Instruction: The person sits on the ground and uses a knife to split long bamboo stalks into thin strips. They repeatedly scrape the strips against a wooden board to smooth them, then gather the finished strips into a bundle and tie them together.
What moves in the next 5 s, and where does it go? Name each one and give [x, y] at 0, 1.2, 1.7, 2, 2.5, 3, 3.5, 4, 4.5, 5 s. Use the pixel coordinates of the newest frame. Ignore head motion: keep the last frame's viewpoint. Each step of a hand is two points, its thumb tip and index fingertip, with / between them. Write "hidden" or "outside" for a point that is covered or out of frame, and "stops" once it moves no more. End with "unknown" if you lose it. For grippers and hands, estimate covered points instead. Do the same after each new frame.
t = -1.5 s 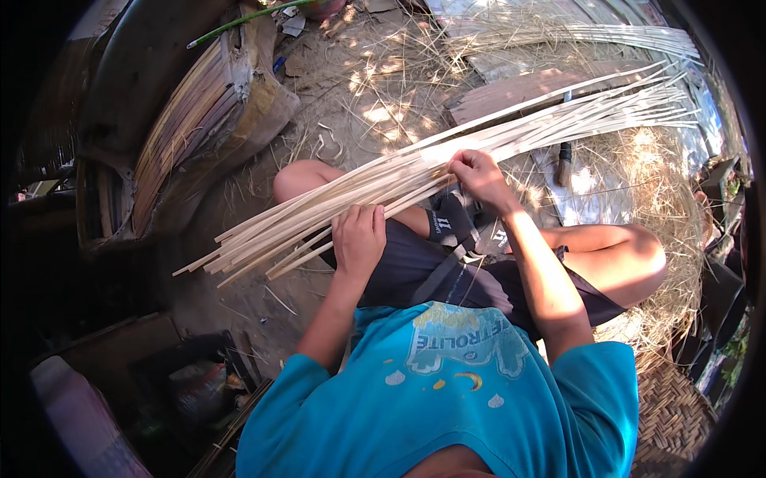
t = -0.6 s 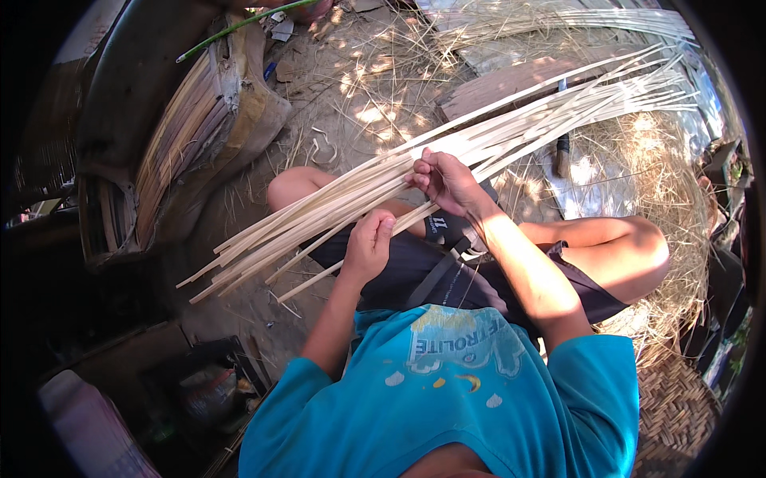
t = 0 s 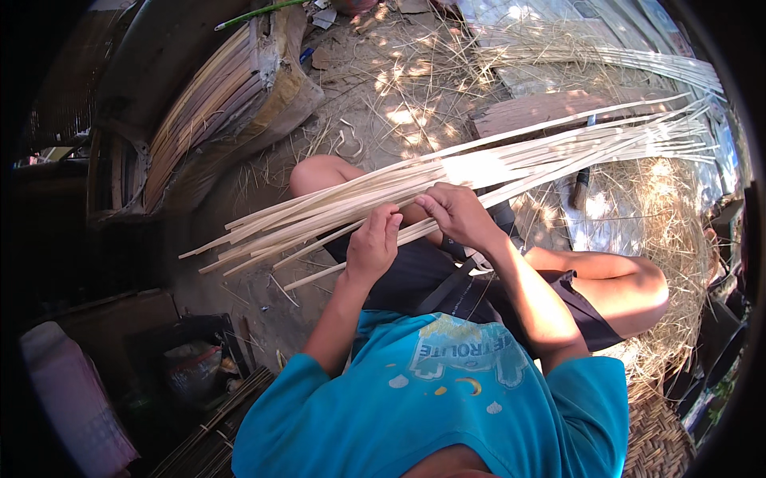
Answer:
bundle of thin bamboo strips: [443, 179] [414, 214] [423, 239] [433, 237] [420, 266] [432, 269] [394, 267] [419, 275] [477, 205] [511, 170]
left hand: [397, 217]/[393, 209] [171, 257]/[197, 236] [218, 272]/[237, 254] [187, 296]/[204, 273] [206, 301]/[233, 277] [212, 306]/[230, 282] [168, 323]/[186, 286] [175, 343]/[185, 307] [305, 283]/[306, 238] [254, 267]/[245, 229]
right hand: [422, 197]/[428, 203] [408, 248]/[383, 209] [391, 275]/[363, 237] [446, 260]/[419, 220] [415, 287]/[393, 261] [408, 295]/[392, 273] [374, 283]/[356, 264] [376, 309]/[359, 286] [335, 278]/[322, 240] [629, 189]/[610, 168]

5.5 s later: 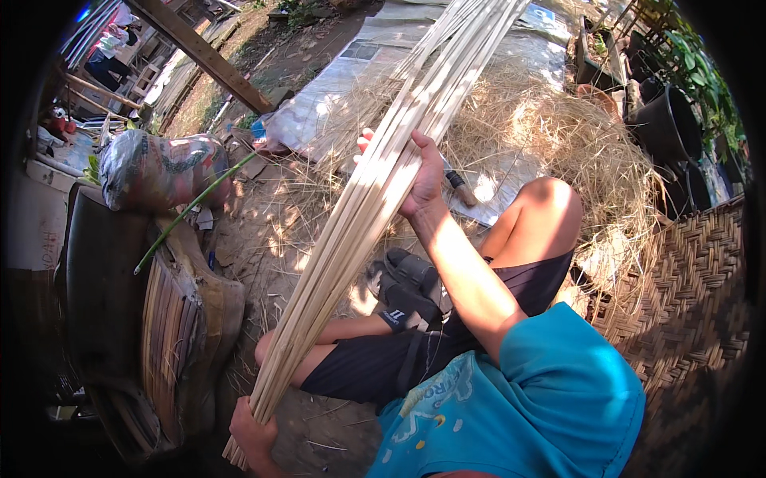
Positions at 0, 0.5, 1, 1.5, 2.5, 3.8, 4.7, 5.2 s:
bundle of thin bamboo strips: [359, 215] [362, 239] [363, 245] [359, 242] [363, 231] [383, 242] [371, 169] [380, 148]
left hand: [271, 415]/[251, 402] [327, 329]/[308, 315] [326, 326]/[304, 315] [321, 321]/[303, 311] [326, 324]/[303, 310] [325, 351]/[315, 319] [283, 400]/[267, 384] [300, 392]/[287, 379]
right hand: [421, 131]/[373, 130] [453, 111]/[426, 110] [429, 202]/[396, 197] [379, 240]/[364, 247] [333, 291]/[322, 297] [387, 236]/[366, 238] [418, 128]/[359, 125] [410, 96]/[376, 92]

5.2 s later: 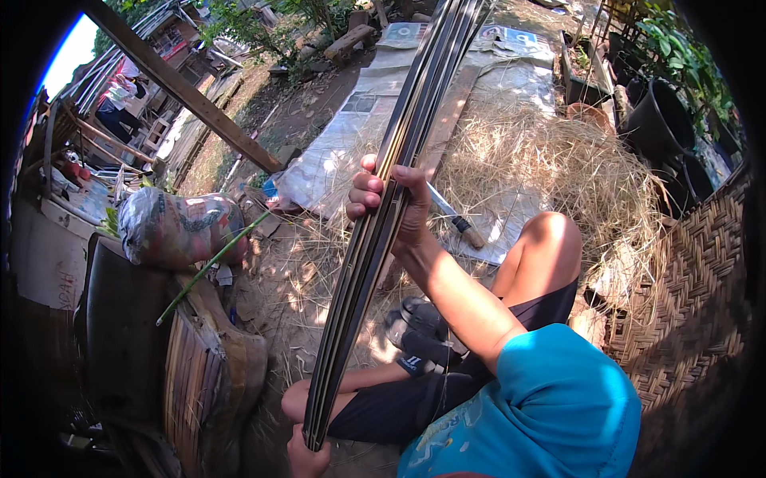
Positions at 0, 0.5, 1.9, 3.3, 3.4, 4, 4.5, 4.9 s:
bundle of thin bamboo strips: [381, 209] [432, 261] [391, 316] [392, 347] [393, 348] [393, 350] [405, 343] [413, 301]
left hand: [325, 437]/[312, 426] [393, 419]/[399, 410] [376, 381]/[353, 358] [282, 463]/[288, 445] [287, 470]/[291, 458] [357, 456]/[358, 455] [296, 477]/[304, 462] [355, 432]/[328, 408]
right hand: [399, 161]/[369, 160] [451, 135]/[446, 150] [387, 355]/[346, 330] [388, 380]/[360, 380] [387, 382]/[360, 381] [388, 383]/[359, 383] [390, 392]/[369, 390] [376, 404]/[351, 394]

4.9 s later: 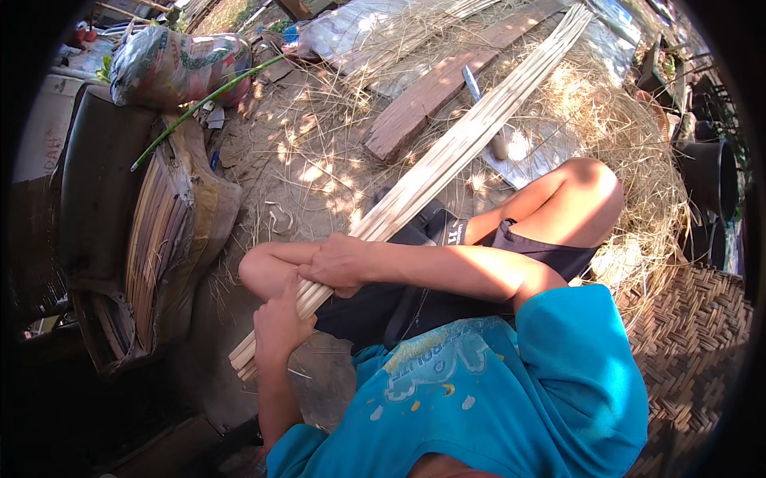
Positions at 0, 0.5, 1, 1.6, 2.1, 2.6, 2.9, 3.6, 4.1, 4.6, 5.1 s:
bundle of thin bamboo strips: [419, 185] [403, 159] [391, 187] [422, 183] [439, 190] [438, 187] [433, 185] [447, 185] [448, 188] stops
left hand: [310, 315]/[288, 281] [269, 338]/[248, 319] [262, 372]/[246, 361] [392, 229]/[391, 233] [420, 248]/[412, 247] [417, 250]/[411, 246] [416, 250]/[411, 248] [420, 247]/[419, 248] stops
right hand: [341, 288]/[317, 269] [489, 78]/[463, 77] [412, 151]/[405, 151] [418, 183]/[412, 186] [479, 92]/[471, 78] [469, 94]/[470, 92] outside [495, 123]/[503, 115] [503, 117]/[504, 116] [541, 108]/[541, 108] [489, 144]/[498, 144]

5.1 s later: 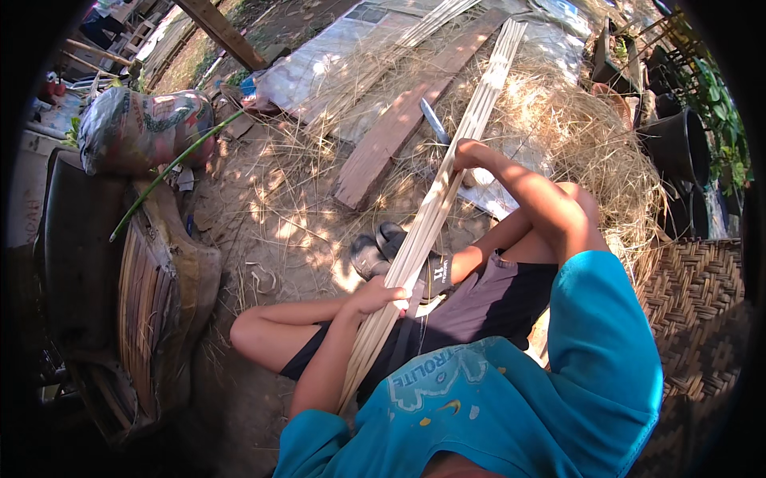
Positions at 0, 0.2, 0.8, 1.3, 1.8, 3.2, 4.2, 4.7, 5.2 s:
bundle of thin bamboo strips: [425, 231] [422, 233] [421, 237] [419, 234] [419, 227] [428, 267] [431, 272] [430, 260] [428, 249]
left hand: [407, 293]/[409, 293] [408, 293]/[410, 293] [406, 293]/[410, 293] [407, 295]/[409, 289] [405, 301]/[413, 297] [430, 291]/[432, 291] [280, 281]/[278, 281] [281, 277]/[278, 279] [297, 271]/[280, 269]
right hand: [456, 174]/[465, 172] [463, 184]/[470, 183] [474, 179]/[478, 178] [457, 159]/[447, 167] [455, 117]/[443, 130] [425, 149]/[441, 121] [422, 195]/[431, 178] [419, 197]/[429, 179] [415, 196]/[423, 180]

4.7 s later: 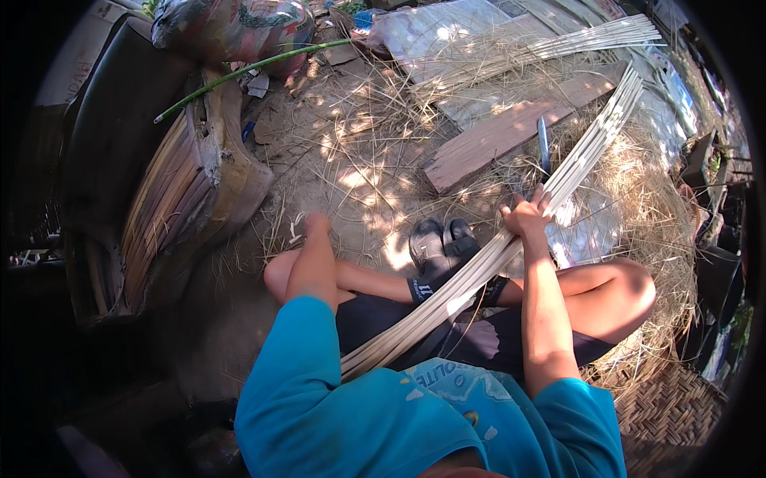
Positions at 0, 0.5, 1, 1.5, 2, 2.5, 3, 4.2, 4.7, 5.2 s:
bundle of thin bamboo strips: [481, 269] [485, 259] [472, 272] [485, 249] [533, 242] [493, 272] [501, 273] [493, 286] stops
short bamboo tying strip: [312, 218] [312, 224] [311, 229] [308, 192] [491, 208] [566, 255] [473, 320] [492, 312] [500, 318] [503, 326]
left hand: [325, 219]/[320, 219] [344, 220]/[326, 210] [302, 216]/[296, 215] [314, 189]/[309, 188] [433, 195]/[450, 180] [469, 269]/[459, 258] [481, 299]/[479, 289] [479, 310]/[487, 307] [476, 301]/[477, 304] [488, 300]/[488, 309]
right hand: [503, 209]/[518, 195] [502, 206]/[514, 194] [498, 209]/[512, 197] [500, 202]/[514, 189] [465, 192]/[452, 202] [596, 233]/[592, 228] [474, 277]/[468, 276] [481, 301]/[477, 296] [513, 306]/[494, 317] [534, 320]/[549, 303]

